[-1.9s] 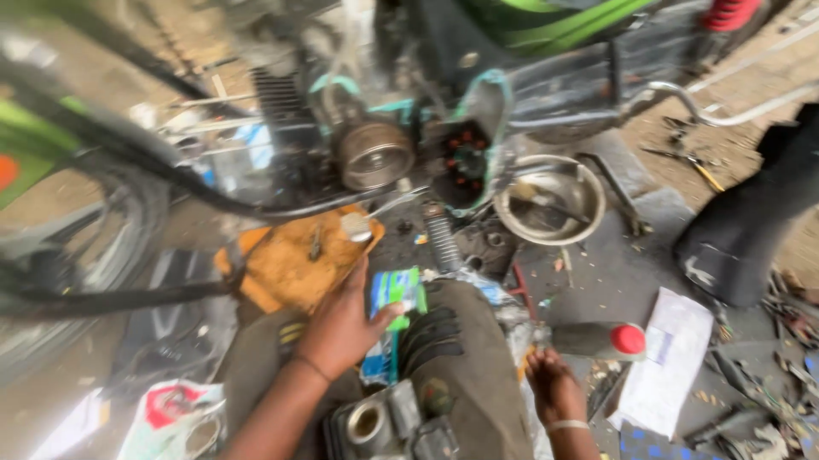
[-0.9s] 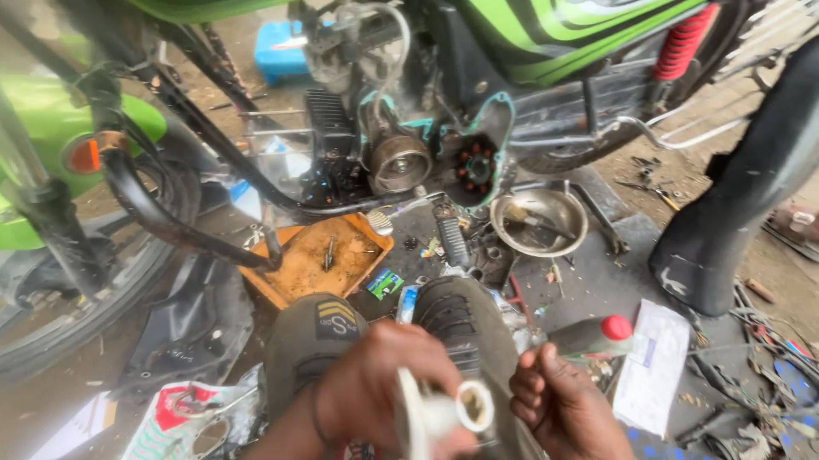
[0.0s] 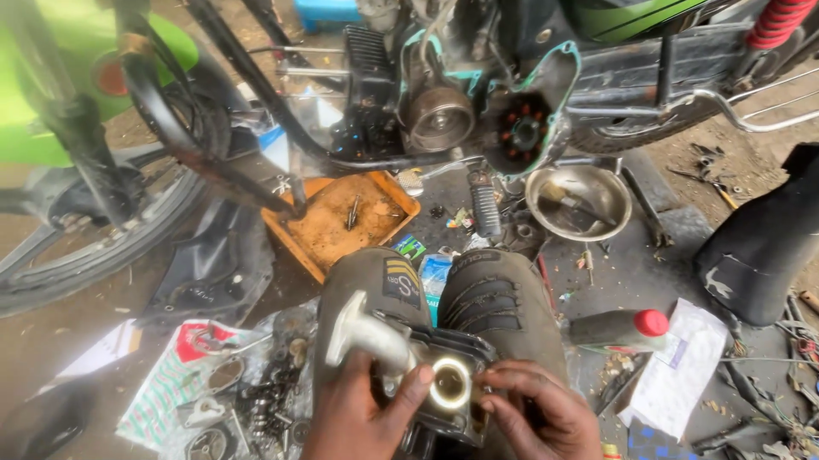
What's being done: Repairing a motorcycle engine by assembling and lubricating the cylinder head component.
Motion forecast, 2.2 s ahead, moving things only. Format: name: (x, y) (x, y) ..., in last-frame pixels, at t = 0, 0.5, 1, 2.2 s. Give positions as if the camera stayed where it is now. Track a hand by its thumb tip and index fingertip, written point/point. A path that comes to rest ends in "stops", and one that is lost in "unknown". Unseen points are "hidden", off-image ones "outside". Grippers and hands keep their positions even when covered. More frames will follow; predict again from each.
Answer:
silver curved intake pipe: (370, 336) (395, 355) (403, 365) (402, 374)
left hand: (425, 371)/(403, 357) (429, 399)/(400, 351) (423, 411)/(384, 319) (424, 415)/(391, 328)
right hand: (490, 402)/(491, 379) (470, 411)/(466, 391) (473, 397)/(456, 391) (483, 441)/(453, 407)

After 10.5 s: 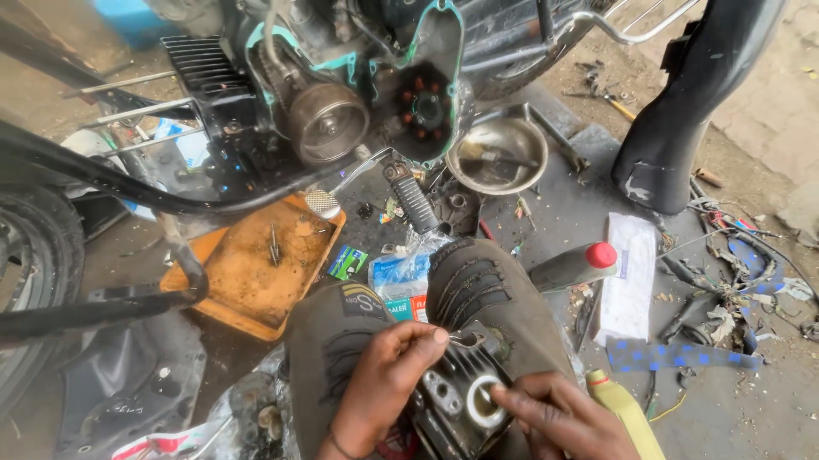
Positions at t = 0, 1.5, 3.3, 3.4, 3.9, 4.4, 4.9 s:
black finned cylinder head: (463, 396) (450, 400) (477, 391) (477, 382) (453, 367) (460, 386) (493, 426)
left hand: (440, 338)/(448, 343) (422, 348)/(434, 359) (431, 369)/(421, 352) (441, 349)/(426, 334) (424, 310)/(440, 326) (427, 332)/(441, 338) (463, 372)/(413, 335)
right hand: (531, 418)/(507, 393) (483, 421)/(483, 411) (504, 394)/(484, 339) (508, 389)/(477, 332) (480, 380)/(459, 314) (490, 375)/(470, 322) (516, 420)/(492, 361)

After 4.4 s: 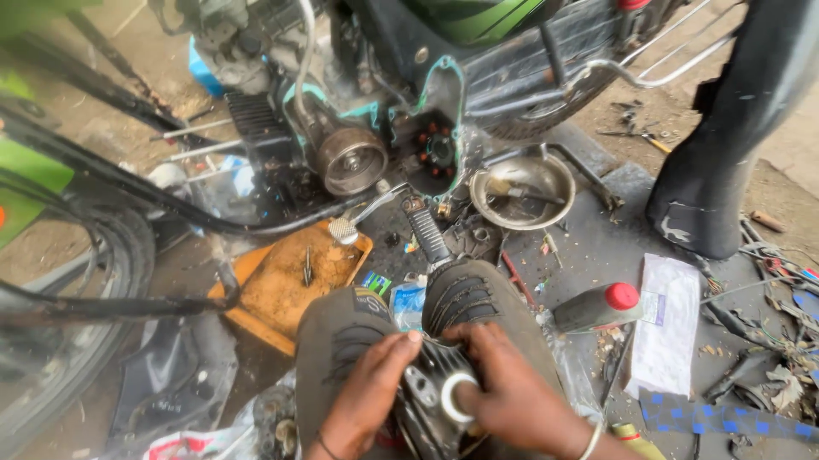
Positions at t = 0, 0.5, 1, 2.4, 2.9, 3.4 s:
black finned cylinder head: (442, 394) (472, 437) outside hidden hidden (378, 439)
left hand: (413, 339)/(430, 348) (443, 379)/(406, 344) (430, 404)/(414, 383) unknown
right hand: (471, 385)/(455, 333) (495, 432)/(475, 372) outside/(464, 406) unknown

